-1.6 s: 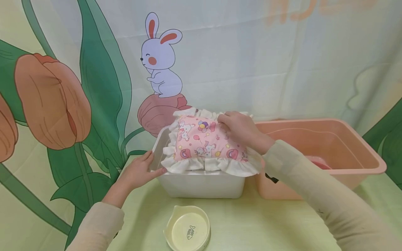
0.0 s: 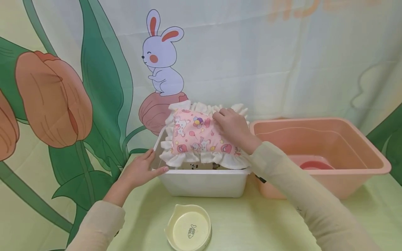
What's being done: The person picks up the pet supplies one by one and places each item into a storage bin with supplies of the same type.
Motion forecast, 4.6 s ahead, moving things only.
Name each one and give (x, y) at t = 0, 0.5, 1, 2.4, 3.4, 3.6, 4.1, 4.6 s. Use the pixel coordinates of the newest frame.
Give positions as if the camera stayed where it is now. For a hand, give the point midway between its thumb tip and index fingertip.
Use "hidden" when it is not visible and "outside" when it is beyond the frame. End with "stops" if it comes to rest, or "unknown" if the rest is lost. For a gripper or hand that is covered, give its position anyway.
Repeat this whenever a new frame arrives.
pink ruffled pet pillow: (203, 135) (203, 135) (203, 141) (203, 150) (202, 155) (203, 156) stops
right hand: (209, 122) (208, 122) (207, 128) (206, 140) (205, 146) (205, 147) (206, 151) (207, 152)

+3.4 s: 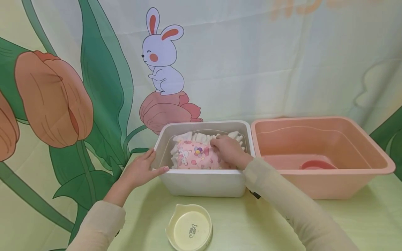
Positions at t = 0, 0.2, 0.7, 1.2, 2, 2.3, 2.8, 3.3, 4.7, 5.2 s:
right hand: (206, 146) (206, 147) (207, 150) (208, 152) (209, 153) (206, 154) (206, 157) unknown

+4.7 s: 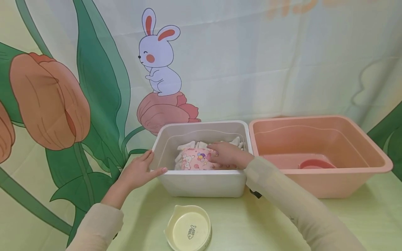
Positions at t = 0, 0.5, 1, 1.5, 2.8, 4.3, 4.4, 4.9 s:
right hand: (202, 150) (202, 150) (203, 149) (203, 151) (208, 155) (207, 164) (207, 165) (207, 170)

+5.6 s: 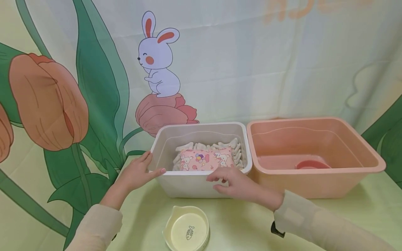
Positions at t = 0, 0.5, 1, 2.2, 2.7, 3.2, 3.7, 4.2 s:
right hand: (204, 177) (203, 184) (203, 189) (201, 199) (201, 203) (201, 205) stops

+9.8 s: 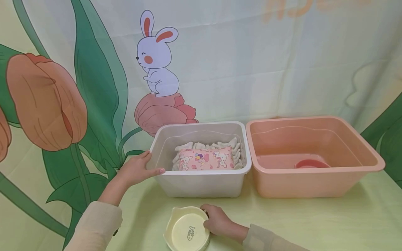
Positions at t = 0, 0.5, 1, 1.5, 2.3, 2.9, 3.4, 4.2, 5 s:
pale yellow cat-ear pet bowl: (188, 229) (188, 230) (189, 231) (189, 231) (190, 233) (188, 232) (191, 232) (202, 235) (209, 238)
right hand: (199, 207) (199, 207) (199, 207) (200, 208) (200, 208) (199, 208) (200, 207) (207, 208) (211, 211)

